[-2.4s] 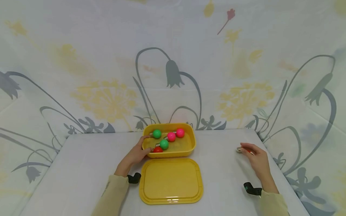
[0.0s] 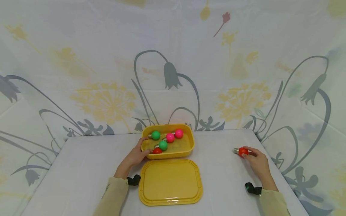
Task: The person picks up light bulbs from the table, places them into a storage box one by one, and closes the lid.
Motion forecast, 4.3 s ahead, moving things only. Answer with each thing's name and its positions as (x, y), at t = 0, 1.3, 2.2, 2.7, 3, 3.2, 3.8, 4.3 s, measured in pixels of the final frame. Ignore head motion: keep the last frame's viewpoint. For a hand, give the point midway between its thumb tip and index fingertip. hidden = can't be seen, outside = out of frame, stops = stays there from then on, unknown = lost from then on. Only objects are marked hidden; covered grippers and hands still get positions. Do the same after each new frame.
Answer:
red light bulb: (242, 152) (241, 152) (242, 152) (241, 151) (239, 151) (238, 150) (232, 150) (229, 150)
right hand: (244, 151) (243, 151) (243, 150) (244, 149) (242, 149) (241, 148) (234, 148) (231, 148)

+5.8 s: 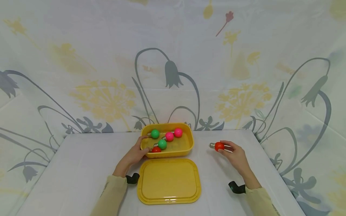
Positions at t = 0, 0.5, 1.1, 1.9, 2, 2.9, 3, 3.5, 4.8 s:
red light bulb: (218, 146) (214, 144) (208, 142) (200, 141) (200, 141) (193, 137) (192, 137) (190, 134) (183, 131)
right hand: (220, 145) (216, 143) (210, 142) (202, 140) (202, 140) (195, 136) (194, 135) (192, 133) (185, 130)

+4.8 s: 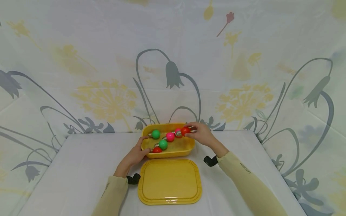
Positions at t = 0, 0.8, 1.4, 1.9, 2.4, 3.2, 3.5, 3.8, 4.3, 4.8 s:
red light bulb: (184, 131) (183, 131) (179, 135) (178, 138) (178, 139) (177, 139) (178, 141) stops
right hand: (186, 131) (185, 129) (181, 133) (179, 135) (179, 136) (179, 137) (180, 138) (180, 139) stops

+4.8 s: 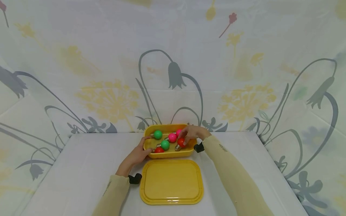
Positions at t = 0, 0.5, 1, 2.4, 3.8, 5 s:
right hand: (183, 141) (183, 142) (182, 142) (182, 140) (190, 139) (193, 146)

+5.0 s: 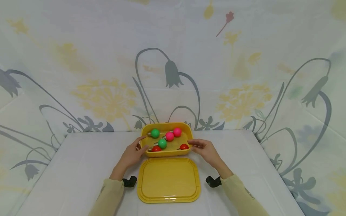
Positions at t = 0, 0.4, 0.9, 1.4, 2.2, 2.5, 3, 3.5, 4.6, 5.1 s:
left hand: (149, 141) (146, 143) (145, 146) (141, 152) (137, 163) (138, 165) stops
right hand: (191, 145) (192, 146) (194, 148) (198, 153) (202, 163) (201, 167) (199, 168) stops

